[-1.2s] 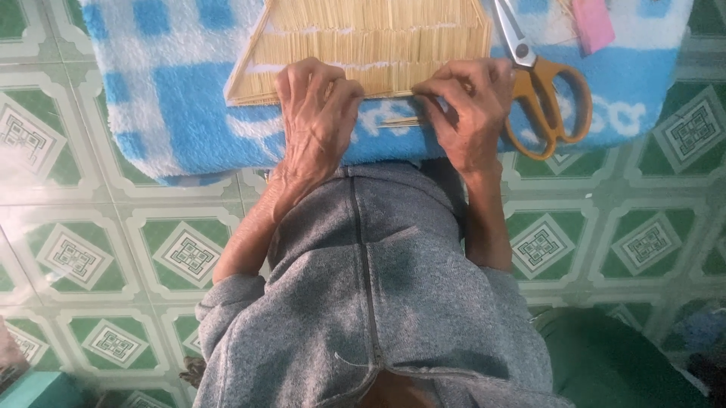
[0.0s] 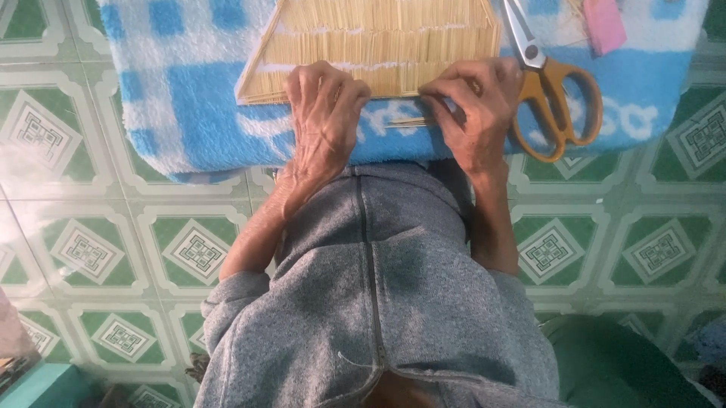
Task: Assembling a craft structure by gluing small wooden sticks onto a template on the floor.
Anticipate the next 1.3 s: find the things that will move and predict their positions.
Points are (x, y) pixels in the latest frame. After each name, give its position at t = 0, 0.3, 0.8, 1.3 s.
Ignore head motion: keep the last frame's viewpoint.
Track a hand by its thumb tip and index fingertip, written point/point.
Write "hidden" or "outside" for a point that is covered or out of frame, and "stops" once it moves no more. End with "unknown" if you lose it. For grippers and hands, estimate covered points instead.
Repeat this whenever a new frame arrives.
left hand: (362, 89)/(365, 91) (366, 91)/(366, 91) (367, 91)/(367, 94) (365, 106)/(369, 102)
right hand: (419, 91)/(423, 91) (418, 88)/(424, 89) (415, 92)/(422, 91) (420, 108)/(429, 107)

